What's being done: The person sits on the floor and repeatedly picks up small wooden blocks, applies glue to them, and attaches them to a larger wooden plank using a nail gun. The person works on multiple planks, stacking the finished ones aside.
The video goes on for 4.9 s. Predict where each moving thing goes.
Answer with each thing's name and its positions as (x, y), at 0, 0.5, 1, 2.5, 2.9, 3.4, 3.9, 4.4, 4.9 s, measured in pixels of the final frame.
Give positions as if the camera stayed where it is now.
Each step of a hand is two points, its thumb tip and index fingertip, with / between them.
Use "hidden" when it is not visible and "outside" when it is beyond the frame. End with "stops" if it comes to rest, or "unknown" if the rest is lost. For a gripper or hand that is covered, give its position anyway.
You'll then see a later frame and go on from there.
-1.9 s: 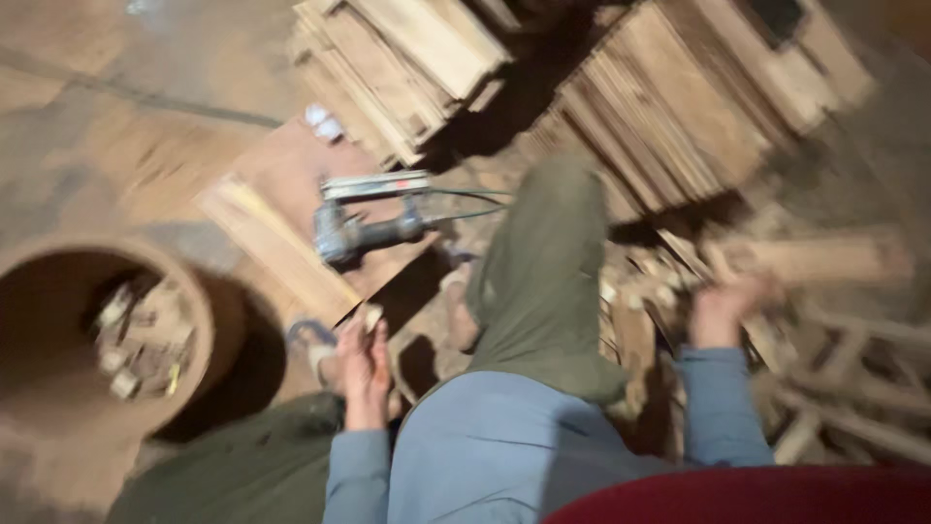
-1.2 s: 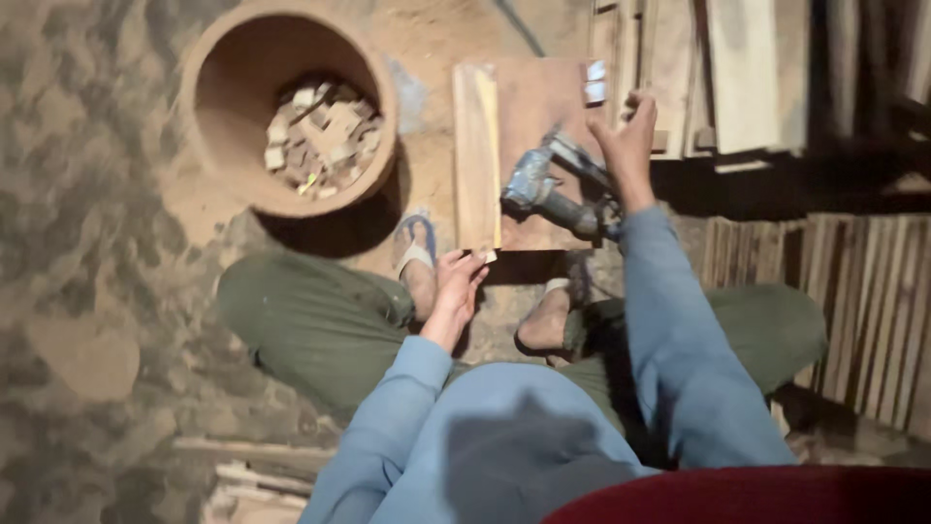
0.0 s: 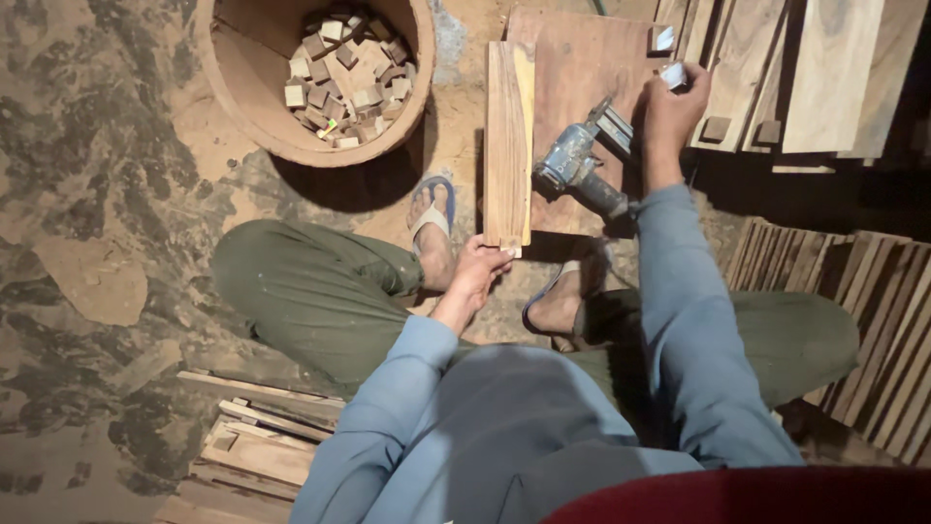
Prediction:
wooden plank with yellow streak: (509, 143) (503, 161) (506, 170) (512, 156) stops
blue pneumatic nail gun: (589, 167) (589, 167) (589, 167) (589, 167) (589, 167) (606, 184) (557, 251) (563, 244) (551, 262)
small glue-coated wooden block: (672, 76) (530, 245) (509, 255) (509, 241) (509, 241) (513, 238) stops
small pale wooden spacer block: (512, 252) (498, 277) (494, 291) (502, 274) (503, 276) (503, 282) hidden hidden hidden
left hand: (515, 245)/(502, 229) (501, 278)/(482, 247) (500, 290)/(480, 264) (497, 253)/(491, 248) (500, 255)/(497, 250) (501, 263)/(499, 260) (491, 267)/(490, 266) stops
right hand: (656, 57)/(689, 40) (512, 276)/(519, 245) (480, 280)/(506, 267) (501, 250)/(494, 236) (506, 261)/(496, 241) (561, 229)/(585, 175) (537, 316)/(529, 275) (538, 311)/(537, 268) (528, 323)/(522, 281)

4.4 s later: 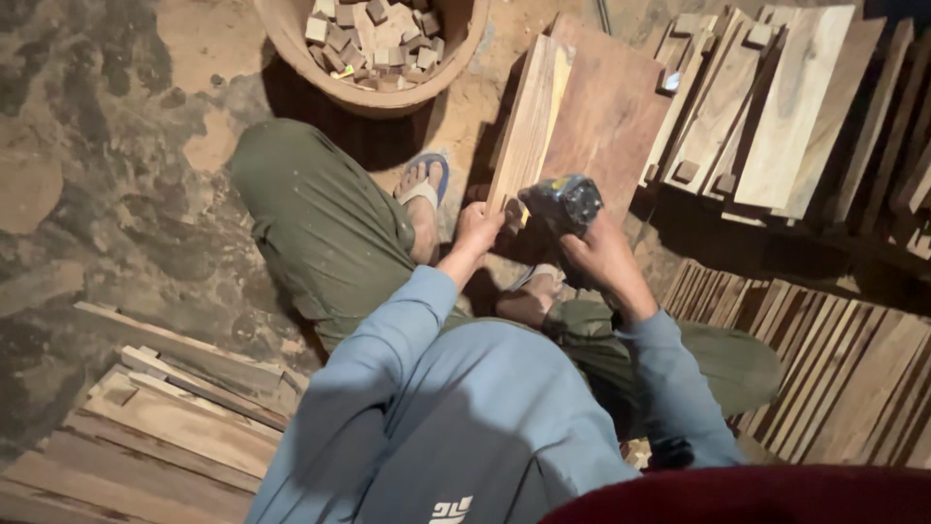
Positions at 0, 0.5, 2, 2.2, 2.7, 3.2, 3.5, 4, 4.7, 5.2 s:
wooden plank with yellow streak: (531, 128) (530, 127) (545, 87) (584, 19) (547, 111) (540, 113) (560, 96) (570, 102) (554, 124) (552, 127)
blue pneumatic nail gun: (567, 207) (558, 218) (613, 174) stops
small glue-coated wooden block: (514, 208) (511, 204) hidden hidden (576, 32) (566, 35) (596, 27) (604, 34) (590, 59) (588, 63)
small glue-coated wooden block: (669, 82) (669, 82) (669, 82) (669, 82) (669, 82) (669, 82) (685, 63) (685, 79) (542, 203) (518, 195)
small pale wooden spacer block: hidden hidden (482, 169) (453, 149) (505, 226) (514, 215) (526, 199) (527, 193) (509, 220) (503, 219)
left hand: (508, 206)/(507, 214) (511, 205)/(507, 212) (489, 161)/(477, 136) (470, 149)/(447, 121) (512, 211)/(480, 190) (527, 195)/(516, 197) (539, 181)/(524, 178) (533, 187)/(524, 180) (516, 218)/(501, 191) (518, 218)/(501, 191)
right hand: (565, 238)/(570, 201) (554, 247)/(556, 210) (528, 108)/(525, 100) (582, 24)/(581, 2) (536, 75)/(553, 45) (626, 58)/(651, 45) (695, 22)/(755, 17) (701, 45)/(725, 35) (560, 218)/(561, 186) (511, 189)/(529, 186)

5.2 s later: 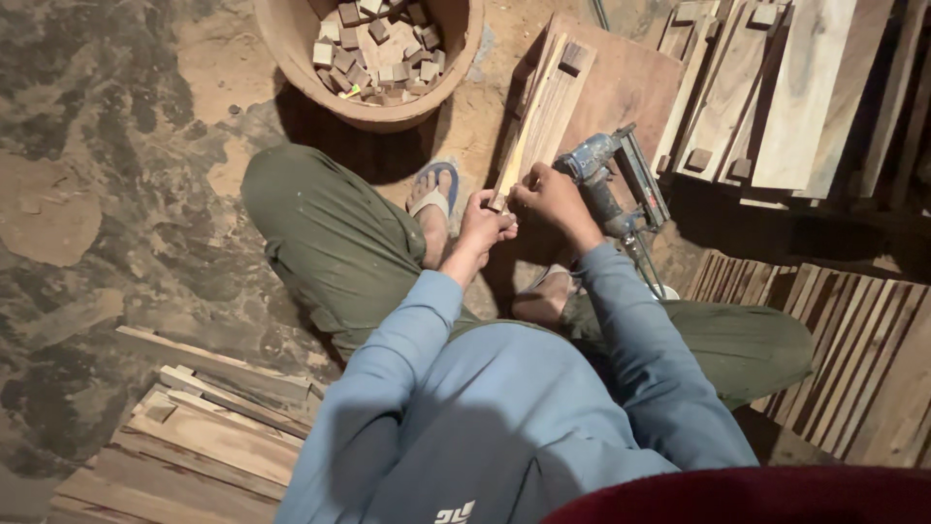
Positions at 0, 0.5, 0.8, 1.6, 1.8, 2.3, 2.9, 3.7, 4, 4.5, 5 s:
wooden plank with yellow streak: (544, 122) (546, 117) (550, 116) (546, 119) (546, 119) (544, 117) (542, 117) (539, 118) (542, 117) (561, 103) outside
blue pneumatic nail gun: (614, 180) (614, 180) (614, 180) (611, 169) (622, 172) (564, 198) (565, 198) (612, 162) (622, 146) (618, 162) (618, 162)
small glue-coated wooden block: (573, 58) (574, 53) (578, 51) (575, 49) (573, 50) (571, 53) (569, 52) (567, 50) (573, 44) (587, 16) outside
small glue-coated wooden block: (519, 192) (517, 191) (520, 189) (516, 190) (515, 188) (515, 191) (515, 190) (514, 187) (514, 185) (523, 186) (765, 462)
small pale wooden spacer block: (503, 215) (512, 210) (515, 212) (513, 215) (513, 215) hidden hidden (511, 214) (513, 209) (521, 217) (531, 222)
left hand: (518, 213)/(499, 189) (517, 213)/(501, 187) (519, 197)/(503, 184) (517, 190)/(502, 185) (516, 189)/(501, 185) (517, 187)/(498, 192) (513, 190)/(495, 185) (512, 191)/(498, 183) (521, 186)/(502, 185) (520, 199)/(510, 200) (536, 205)/(531, 209)
right hand: (505, 184)/(524, 180) (511, 191)/(520, 175) (516, 185)/(527, 176) (585, 175)/(623, 133) (610, 187)/(631, 149) (559, 224)/(554, 192) (557, 224)/(553, 196) (596, 180)/(618, 139) (592, 158)/(605, 102) (568, 139)/(570, 125) (818, 502)/(823, 511)

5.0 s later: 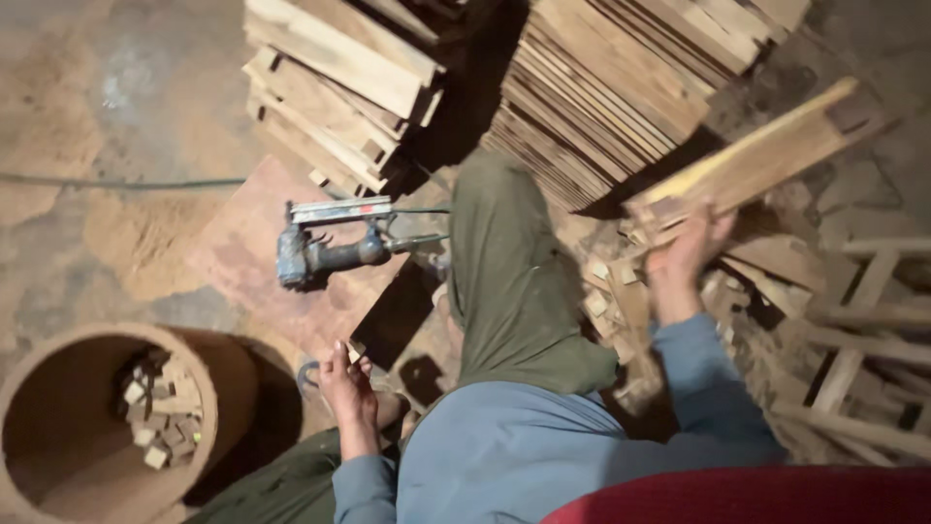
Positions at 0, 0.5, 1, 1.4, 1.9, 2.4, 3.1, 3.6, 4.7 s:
wooden plank with yellow streak: (756, 163) (773, 218) (773, 218) (773, 218) (773, 218) (773, 218) (773, 218) (773, 218) hidden
small pale wooden spacer block: (354, 351) (382, 339) (381, 342) (378, 345) (380, 341) (381, 338) (342, 371) (304, 400) hidden
pair of light wooden planks: (626, 65) (626, 65) (628, 64) (611, 67) (601, 71) (584, 88) (276, 292) (256, 324) (286, 307)
left hand: (336, 344)/(341, 347) (369, 332)/(371, 338) (366, 333)/(368, 339) (364, 335)/(367, 341) (366, 331)/(369, 337) (368, 327)/(369, 333) (323, 363)/(330, 360) (272, 388)/(271, 368) (282, 340)/(246, 337)
right hand: (705, 201)/(724, 189) (671, 141)/(721, 109) (653, 136)/(697, 74) (640, 150)/(684, 87) (629, 153)/(662, 90) (612, 179)/(620, 127) (355, 382)/(327, 326) (327, 413)/(308, 354) (332, 359)/(323, 348)

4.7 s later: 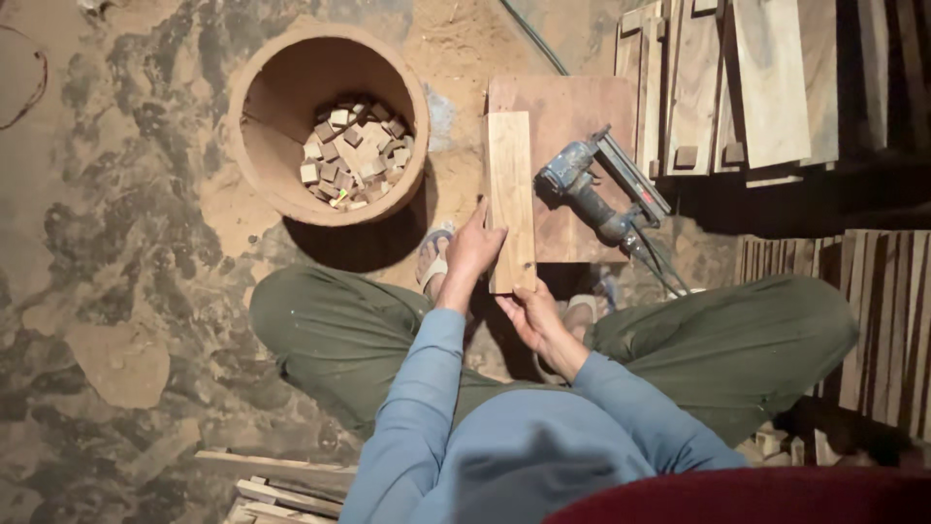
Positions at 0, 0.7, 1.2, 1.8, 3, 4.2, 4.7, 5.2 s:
small pale wooden spacer block: hidden (405, 252) (255, 157) (217, 127) (229, 118) (283, 132) (327, 170) (510, 225)
handful of small wooden blocks: hidden hidden hidden (331, 135) (315, 113) (541, 52) (575, 91) (588, 104)
left hand: (505, 229)/(482, 196) (399, 224)/(399, 217) (222, 122)/(212, 117) (171, 89)/(173, 85) (184, 85)/(185, 83) (252, 94)/(251, 91) (305, 136)/(306, 138) (517, 228)/(514, 205)
right hand: (513, 279)/(513, 263) (494, 322)/(497, 328) (414, 226)/(419, 226) (334, 157)/(324, 134) (286, 112)/(299, 123) (524, 40)/(542, 34) (564, 73)/(575, 62) (570, 95)/(592, 72)

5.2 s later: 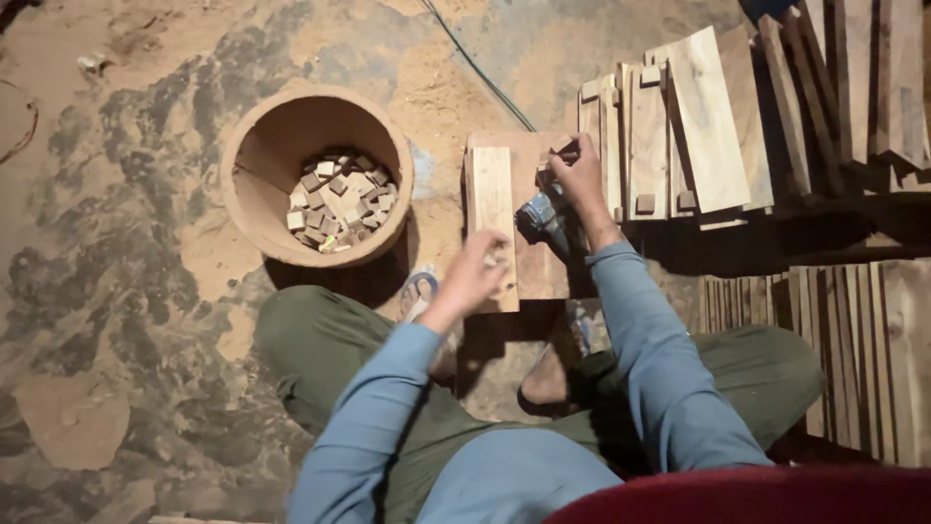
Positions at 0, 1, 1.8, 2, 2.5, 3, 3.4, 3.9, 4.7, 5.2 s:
small pale wooden spacer block: (495, 262) (508, 284) stops
handful of small wooden blocks: (561, 154) (588, 187) (571, 284) (587, 307) (589, 338) (611, 355) (725, 444) (775, 346) (794, 329) (804, 332)
small glue brush: hidden hidden hidden hidden hidden hidden (872, 429) (733, 382) (736, 395) (730, 417)
left hand: (502, 264)/(498, 243) (519, 289)/(506, 251) (547, 274)/(557, 258) (558, 299)/(559, 279) (588, 342)/(588, 314) (612, 361)/(602, 319) (730, 440)/(727, 383) (776, 345)/(765, 306) (795, 335)/(787, 308) (798, 339)/(794, 311)
right hand: (545, 146)/(564, 127) (566, 180)/(593, 166) (561, 302)/(578, 287) (612, 315)/(607, 301) (593, 370)/(602, 322) (613, 379)/(625, 343) (710, 469)/(720, 419) (708, 380)/(713, 372) (729, 405)/(723, 398) (727, 432)/(716, 424)

